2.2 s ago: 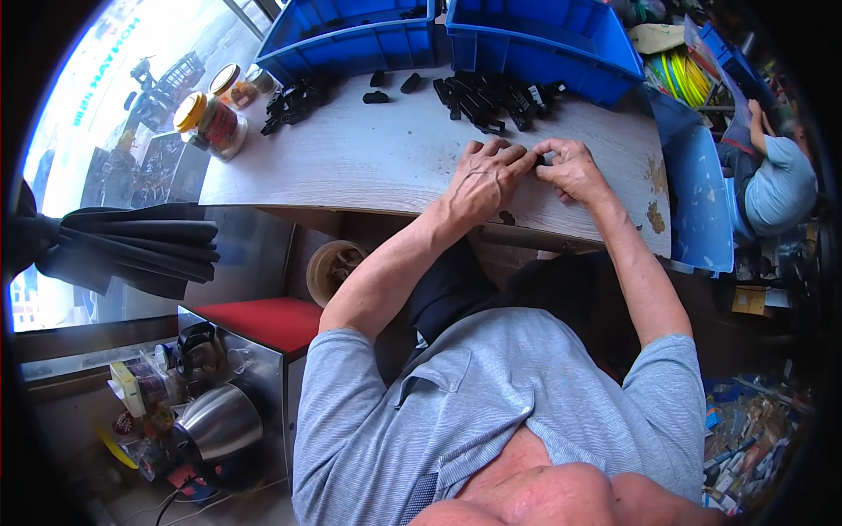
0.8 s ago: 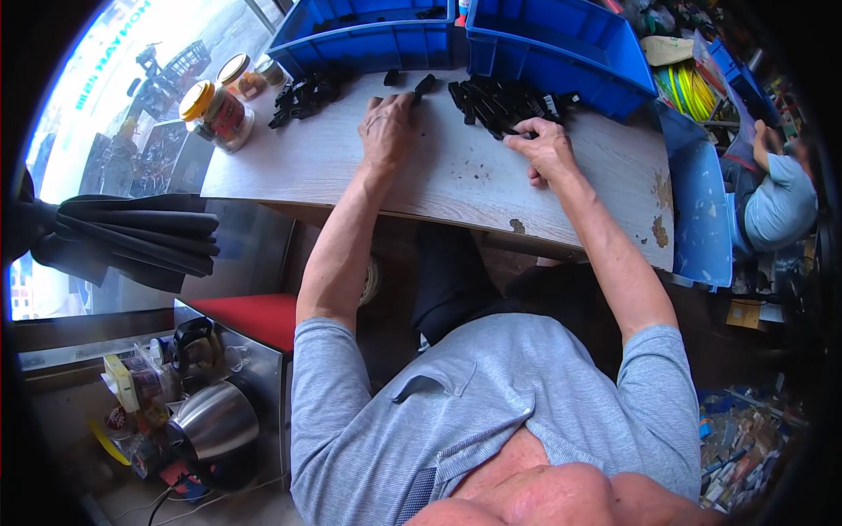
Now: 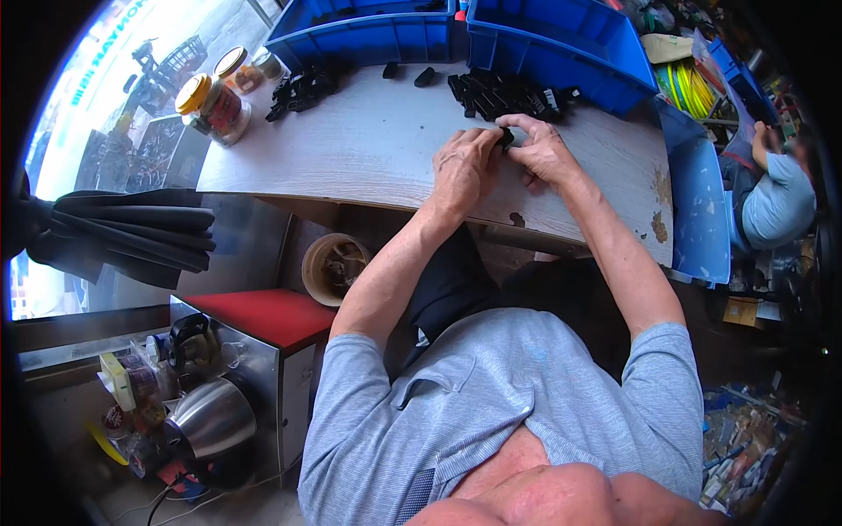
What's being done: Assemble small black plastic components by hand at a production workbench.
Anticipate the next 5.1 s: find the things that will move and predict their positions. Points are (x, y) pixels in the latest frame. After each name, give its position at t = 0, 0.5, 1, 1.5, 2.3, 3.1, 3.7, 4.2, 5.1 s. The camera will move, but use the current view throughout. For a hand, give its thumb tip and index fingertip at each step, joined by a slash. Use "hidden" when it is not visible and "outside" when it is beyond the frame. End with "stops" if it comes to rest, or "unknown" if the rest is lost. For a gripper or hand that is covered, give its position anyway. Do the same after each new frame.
small black plastic lever: (425, 78) (425, 78) (425, 78) (425, 78) hidden (421, 97) (542, 159) hidden hidden
black plastic housing: (508, 137) (520, 145) (517, 148) (650, 140) hidden hidden hidden hidden hidden
black plastic housing: hidden hidden hidden hidden hidden (550, 156) (548, 161) (550, 165) (583, 150)
left hand: (496, 147)/(501, 131) (497, 157)/(517, 134) (457, 110)/(462, 88) (416, 83)/(414, 71) (426, 76)/(433, 62) (417, 106)/(413, 94) (531, 159)/(545, 149) (524, 170)/(550, 154) (388, 73)/(388, 58)
right hand: (510, 152)/(502, 126) (513, 154)/(510, 142) (516, 158)/(523, 149) (635, 141)/(638, 143) (548, 109)/(551, 109) (556, 159)/(564, 144) (547, 174)/(545, 159) (548, 174)/(544, 159) (582, 160)/(586, 154)

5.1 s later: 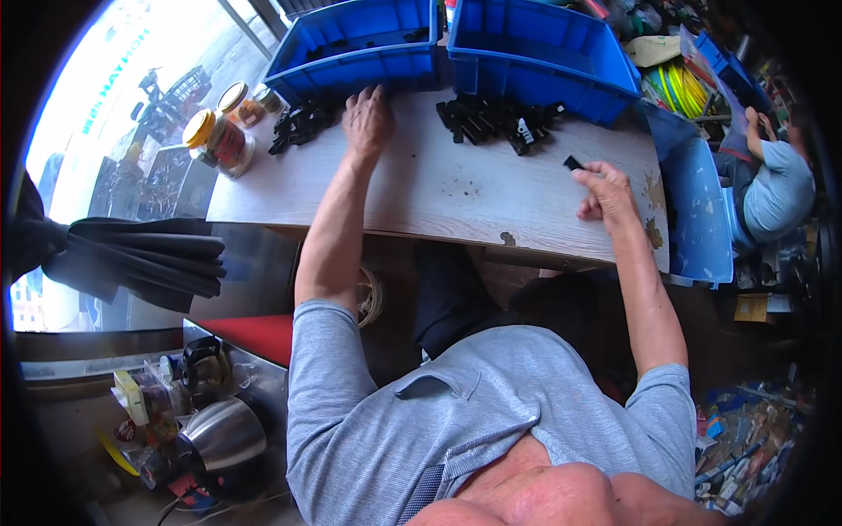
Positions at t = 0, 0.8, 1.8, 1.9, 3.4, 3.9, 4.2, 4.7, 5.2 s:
small black plastic lever: hidden (445, 134) (515, 162) (516, 163) hidden hidden hidden hidden hidden
black plastic housing: hidden hidden (533, 168) (534, 169) (586, 158) hidden hidden hidden hidden
small black plastic lever: hidden hidden hidden hidden hidden (393, 140) (448, 144) (455, 148) (458, 151)
left hand: (383, 102)/(382, 87) (439, 146)/(440, 131) (511, 172)/(510, 153) (513, 172)/(512, 153) (313, 135)/(303, 128) (406, 155)/(406, 138) (450, 169)/(453, 155) (443, 164)/(449, 143) (446, 163)/(450, 146)
right hand: (573, 175)/(578, 168) (543, 128)/(550, 133) (547, 175)/(546, 152) (547, 175)/(546, 152) (586, 162)/(593, 162) (603, 138)/(610, 134) (568, 123)/(575, 104) (560, 123)/(568, 113) (556, 119)/(565, 111)

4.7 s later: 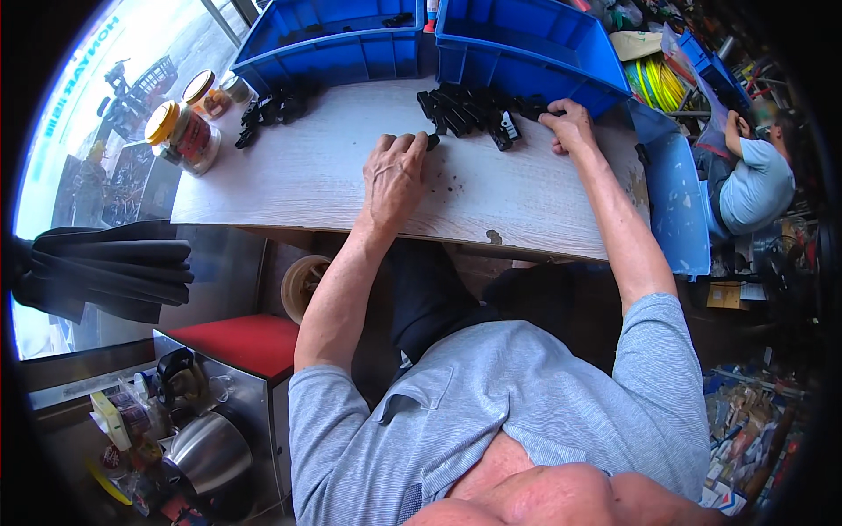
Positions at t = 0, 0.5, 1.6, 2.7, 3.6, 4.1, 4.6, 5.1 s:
black plastic housing: (553, 112) (540, 106) (539, 121) (534, 177) (539, 161) hidden hidden hidden
small black plastic lever: hidden hidden hidden hidden hidden (398, 149) (410, 150) (481, 152)
left hand: (418, 158)/(425, 136) (421, 157)/(426, 139) (417, 155)/(422, 137) (511, 187)/(530, 170) (297, 140)/(295, 126) (394, 165)/(399, 143) (399, 162)/(405, 142) (471, 161)/(479, 143)
right hand: (539, 116)/(547, 105) (535, 111)/(544, 103) (540, 131)/(549, 126) (537, 185)/(530, 170) (541, 170)/(548, 165) (592, 127)/(594, 131) (517, 110)/(520, 115) (525, 170)/(530, 170)

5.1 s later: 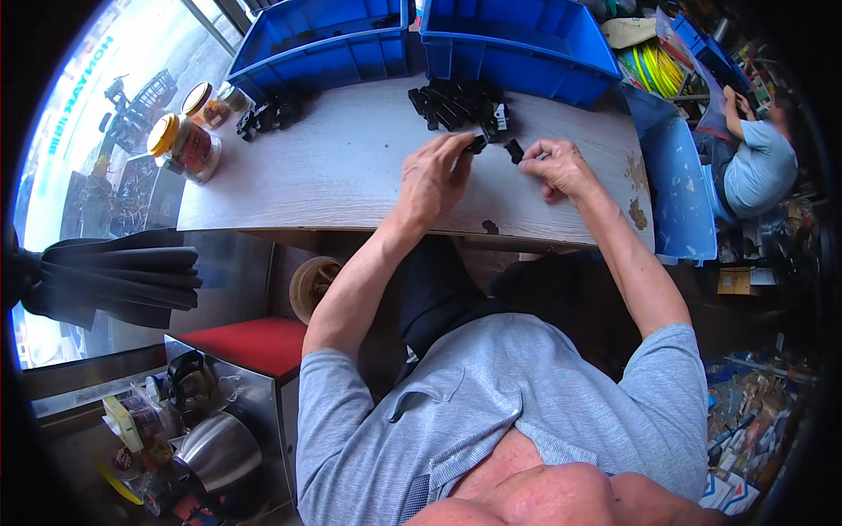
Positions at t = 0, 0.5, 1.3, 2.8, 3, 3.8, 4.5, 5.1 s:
small black plastic lever: (476, 145) (513, 156) hidden hidden hidden hidden hidden hidden
black plastic housing: (514, 151) (523, 160) (526, 166) (577, 137) (617, 138) hidden hidden hidden
small black plastic lever: hidden hidden hidden (302, 135) (325, 137) (399, 136) (497, 150) (501, 154)
left hand: (467, 154)/(473, 136) (501, 163)/(512, 150) (503, 182)/(518, 161) (309, 132)/(295, 138) (334, 135)/(318, 135) (388, 150)/(393, 131) (486, 156)/(491, 140) (493, 159)/(503, 147)
right hand: (522, 161)/(528, 160) (531, 170)/(531, 159) (524, 175)/(519, 161) (577, 143)/(581, 143) (613, 131)/(616, 134) (498, 121)/(511, 129) (510, 158)/(509, 140) (506, 164)/(513, 152)

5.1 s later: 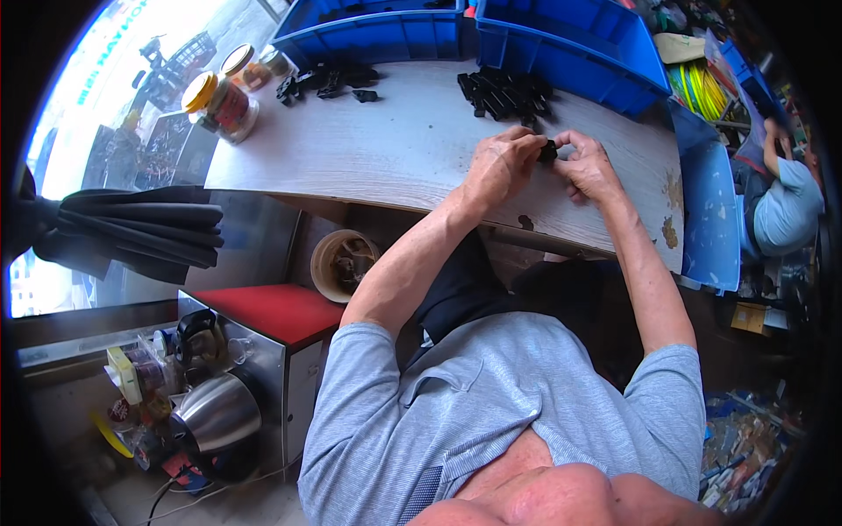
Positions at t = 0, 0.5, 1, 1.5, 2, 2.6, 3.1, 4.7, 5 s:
black plastic housing: (551, 153) (555, 155) (600, 141) hidden hidden hidden hidden hidden hidden
small black plastic lever: (366, 95) (366, 95) (374, 92) (400, 109) (390, 108) (510, 133) (519, 152) hidden hidden
black plastic housing: (530, 122) (530, 122) (530, 122) (530, 122) (529, 120) (521, 141) (529, 152) (658, 150) hidden
small black plastic lever: hidden hidden hidden hidden hidden hidden hidden (345, 89) (368, 96)
left hand: (534, 154)/(546, 143) (533, 170)/(549, 151) (380, 89)/(371, 83) (394, 116)/(400, 89) (390, 118)/(388, 103) (503, 138)/(508, 128) (505, 157)/(517, 142) (339, 105)/(341, 84) (358, 109)/(363, 90)
right hand: (546, 160)/(554, 150) (548, 164)/(548, 151) (600, 146)/(606, 146) (580, 130)/(585, 134) (519, 127)/(540, 136) (514, 153)/(512, 150) (517, 168)/(517, 159) (655, 151)/(659, 152) (603, 135)/(607, 134)

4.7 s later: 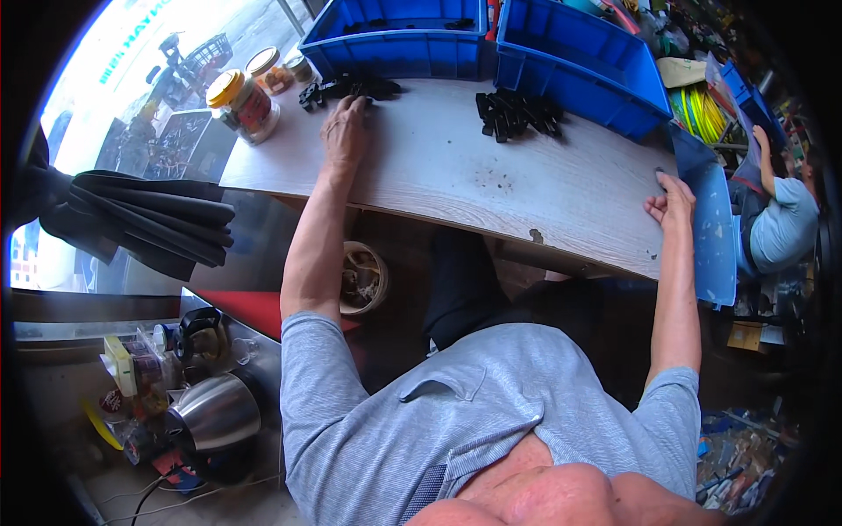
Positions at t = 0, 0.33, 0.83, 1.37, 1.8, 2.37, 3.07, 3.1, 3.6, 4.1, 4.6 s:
small black plastic lever: (367, 101) (389, 109) (456, 143) (539, 162) hidden hidden hidden hidden hidden hidden hidden
black plastic housing: hidden hidden (560, 132) (547, 173) (551, 176) (564, 166) hidden hidden hidden hidden hidden
small black plastic lever: hidden hidden hidden hidden hidden hidden (434, 115) (435, 116) (457, 127) (495, 152) (528, 153)
black plastic housing: hidden hidden hidden hidden hidden hidden hidden hidden (559, 124) (560, 150) (544, 162)
left hand: (360, 115)/(363, 96) (378, 121)/(385, 103) (441, 154)/(452, 135) (522, 163)/(536, 152) (535, 178)/(557, 166) (429, 109)/(424, 90) (430, 129)/(433, 120) (436, 133)/(439, 122) (447, 140)/(451, 124) (488, 160)/(487, 143) (521, 161)/(527, 145)
right hand: (657, 172)/(660, 174) (608, 157)/(612, 156) (545, 136)/(560, 128) (550, 182)/(549, 169) (555, 185)/(549, 170) (568, 173)/(574, 170) (584, 127)/(588, 125) (578, 125)/(584, 122) (555, 133)/(563, 138) (562, 156)/(562, 141) (553, 165)/(553, 156)

